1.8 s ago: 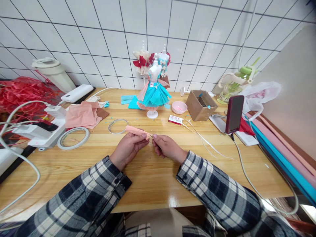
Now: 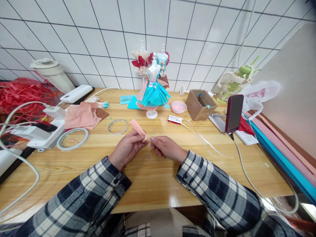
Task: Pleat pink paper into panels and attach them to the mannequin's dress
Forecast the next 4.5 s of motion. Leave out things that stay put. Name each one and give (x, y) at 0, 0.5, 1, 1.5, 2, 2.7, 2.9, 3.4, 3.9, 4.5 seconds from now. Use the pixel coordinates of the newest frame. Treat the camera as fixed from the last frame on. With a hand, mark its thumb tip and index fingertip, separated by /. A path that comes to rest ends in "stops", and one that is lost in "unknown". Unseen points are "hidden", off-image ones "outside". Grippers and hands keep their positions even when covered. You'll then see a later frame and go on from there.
folded pink paper strip: (139, 129) (140, 130) (141, 130) (138, 129) (138, 127) (144, 131) (144, 131) (145, 131) (144, 129) (137, 123)
left hand: (146, 137)/(144, 135) (147, 138)/(145, 135) (147, 138)/(145, 136) (149, 138)/(147, 136) (147, 134)/(146, 134) (148, 138)/(147, 137) (148, 138)/(148, 138) (148, 139)/(148, 138) (148, 135)/(148, 136) (142, 128)/(141, 135)
right hand: (150, 137)/(154, 149) (150, 137)/(154, 149) (149, 139)/(157, 149) (154, 133)/(154, 144) (172, 132)/(172, 120) (230, 128)/(227, 124) (222, 128)/(223, 122) (221, 127)/(220, 124) (234, 118)/(243, 107) (160, 132)/(161, 130)

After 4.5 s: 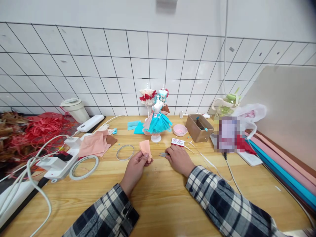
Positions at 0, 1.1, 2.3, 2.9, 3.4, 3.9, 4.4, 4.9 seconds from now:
folded pink paper strip: (146, 149) (156, 161) (151, 156) (155, 159) (127, 147) (125, 147) (137, 150) (133, 148)
black thread snips: (166, 155) (178, 147) stops
left hand: (150, 154)/(150, 160) (155, 162)/(154, 162) (152, 157)/(153, 157) (154, 159)/(156, 163) (128, 148)/(130, 146) (124, 148)/(126, 146) (132, 153)/(134, 150) (130, 151)/(130, 151)
right hand: (166, 156)/(167, 154) (165, 159)/(160, 158) (167, 156)/(166, 153) (167, 158)/(165, 153) (166, 175)/(168, 157) (150, 180)/(145, 162) (155, 152)/(159, 143) (141, 152)/(141, 144)

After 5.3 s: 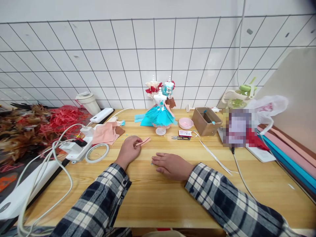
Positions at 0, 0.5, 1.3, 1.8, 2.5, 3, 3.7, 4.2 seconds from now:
right hand: (157, 168)/(151, 163) (166, 166)/(162, 158) (152, 167)/(149, 161) (152, 162)/(153, 162) (209, 115)/(214, 110) (163, 160)/(159, 146) (150, 168)/(148, 162) (149, 162)/(150, 161)

